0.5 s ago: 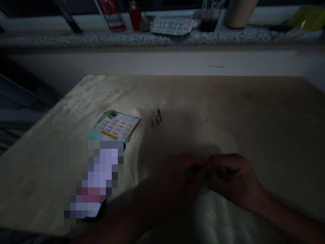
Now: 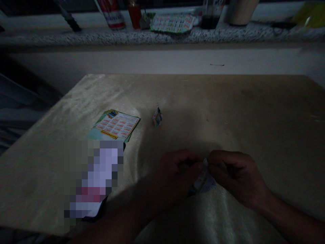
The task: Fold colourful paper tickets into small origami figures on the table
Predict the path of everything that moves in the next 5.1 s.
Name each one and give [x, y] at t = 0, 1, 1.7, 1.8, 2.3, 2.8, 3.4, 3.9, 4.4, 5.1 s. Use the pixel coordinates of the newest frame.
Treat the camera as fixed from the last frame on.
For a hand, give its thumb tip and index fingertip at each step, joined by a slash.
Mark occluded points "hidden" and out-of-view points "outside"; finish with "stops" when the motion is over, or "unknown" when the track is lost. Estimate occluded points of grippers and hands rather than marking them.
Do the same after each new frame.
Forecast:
folded colourful paper ticket: [203, 179] [205, 188] [210, 188] [212, 188] [205, 162] [200, 148] [195, 148] [196, 149] [203, 154] [220, 173]
left hand: [203, 166]/[206, 169] [203, 174]/[205, 178] [203, 171]/[206, 175] [203, 171]/[206, 175] [189, 149]/[191, 155] [183, 144]/[184, 146] [191, 151]/[190, 135] [194, 158]/[195, 139] [201, 164]/[203, 146] [202, 164]/[203, 152]
right hand: [208, 167]/[213, 177] [209, 172]/[213, 181] [208, 170]/[211, 179] [207, 169]/[211, 181] [213, 155]/[211, 149] [213, 155]/[213, 146] [206, 164]/[202, 153] [209, 163]/[204, 152] [211, 155]/[210, 147] [210, 163]/[210, 160]

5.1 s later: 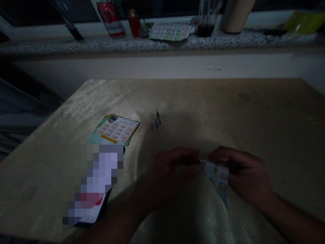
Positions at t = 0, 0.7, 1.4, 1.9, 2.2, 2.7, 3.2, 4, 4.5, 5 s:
folded colourful paper ticket: [218, 176] [220, 187] [213, 195] [209, 190] [204, 186] [202, 177] [205, 178] [204, 159] [201, 153] [202, 154]
left hand: [200, 168]/[201, 155] [214, 193]/[216, 178] [204, 196]/[205, 193] [201, 193]/[200, 192] [195, 186]/[195, 188] [194, 179]/[198, 182] [193, 178]/[199, 182] [198, 169]/[186, 166] [203, 169]/[196, 150] [200, 165]/[200, 166]
right hand: [209, 166]/[208, 163] [203, 180]/[201, 161] [202, 186]/[192, 161] [211, 195]/[210, 197] [205, 190]/[203, 191] [208, 186]/[201, 184] [213, 186]/[204, 187] [206, 173]/[207, 151] [202, 172]/[202, 180] [202, 170]/[203, 174]

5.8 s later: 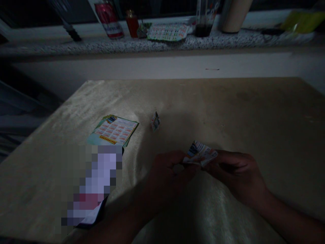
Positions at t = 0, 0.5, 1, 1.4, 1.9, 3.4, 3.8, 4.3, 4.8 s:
folded colourful paper ticket: [201, 155] [200, 159] [202, 162] [202, 165] [202, 169] [201, 175] [203, 180] [200, 180] [202, 183]
left hand: [197, 166]/[201, 166] [201, 173]/[203, 170] [199, 167]/[200, 170] [197, 166]/[197, 173] [200, 171]/[199, 168] [197, 168]/[198, 167] [198, 170]/[201, 170] stops
right hand: [201, 168]/[200, 164] [204, 170]/[199, 164] [204, 170]/[199, 163] [203, 168]/[199, 170] [201, 170]/[202, 179] [204, 167]/[203, 167] [204, 172]/[205, 172] [202, 174]/[201, 170] [204, 170]/[205, 173]

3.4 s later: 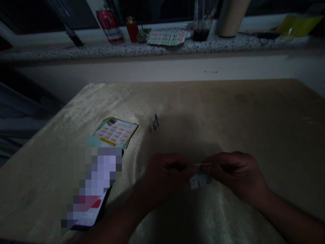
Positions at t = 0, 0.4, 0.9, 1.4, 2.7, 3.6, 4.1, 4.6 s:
folded colourful paper ticket: [200, 176] [202, 182] [198, 182] [200, 185] [199, 175] [200, 174] [202, 177] [201, 186]
left hand: [195, 169]/[197, 169] [197, 172]/[200, 171] [195, 171]/[199, 173] [197, 172]/[200, 172] [197, 167]/[195, 164] [197, 172]/[198, 172] [199, 175]/[198, 175] [200, 177]/[197, 177]
right hand: [202, 168]/[201, 168] [203, 173]/[203, 174] [200, 175]/[199, 172] [203, 172]/[203, 174] [204, 164]/[206, 167] [201, 168]/[205, 174] [201, 174]/[204, 176] [201, 180]/[202, 179]

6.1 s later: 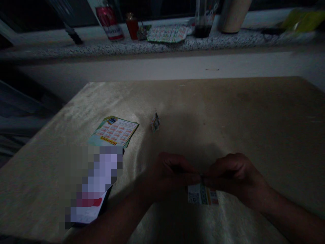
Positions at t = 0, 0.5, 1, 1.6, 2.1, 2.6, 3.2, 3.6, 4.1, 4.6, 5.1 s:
folded colourful paper ticket: [202, 192] [201, 186] [199, 170] [196, 152] [193, 162] [201, 172] [202, 180] [199, 180] [199, 179] [198, 176] [199, 171]
left hand: [201, 182]/[199, 179] [199, 174]/[196, 181] [195, 169]/[193, 169] [196, 163]/[200, 161] [194, 162]/[191, 149] [196, 165]/[196, 164] [198, 170]/[201, 171] [197, 169]/[196, 172] [195, 168]/[197, 168] [195, 165]/[196, 163] [196, 164]/[194, 164]
right hand: [203, 184]/[205, 187] [202, 178]/[202, 179] [201, 163]/[201, 157] [202, 157]/[196, 149] [202, 165]/[198, 170] [201, 168]/[200, 169] [201, 170]/[197, 170] [199, 170]/[197, 172] [200, 169]/[199, 172] [200, 166]/[201, 171] [201, 165]/[202, 169]

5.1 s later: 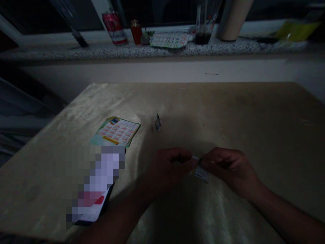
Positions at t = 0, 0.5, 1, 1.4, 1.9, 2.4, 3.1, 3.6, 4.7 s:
folded colourful paper ticket: [200, 169] [200, 173] [199, 176] [201, 183] [198, 182] [197, 178] [196, 169] stops
left hand: [196, 163]/[195, 164] [199, 168]/[196, 169] [198, 170]/[194, 171] [198, 172]/[199, 176] [198, 171]/[197, 176] [195, 170]/[199, 174] [190, 165]/[189, 159] [191, 169]/[191, 168] [187, 178]/[193, 165]
right hand: [201, 163]/[203, 168] [201, 165]/[205, 168] [199, 168]/[204, 171] [201, 174]/[208, 178] [200, 173]/[205, 179] [201, 172]/[201, 178] [199, 165]/[199, 169] [197, 163]/[195, 160] [194, 171]/[197, 164]

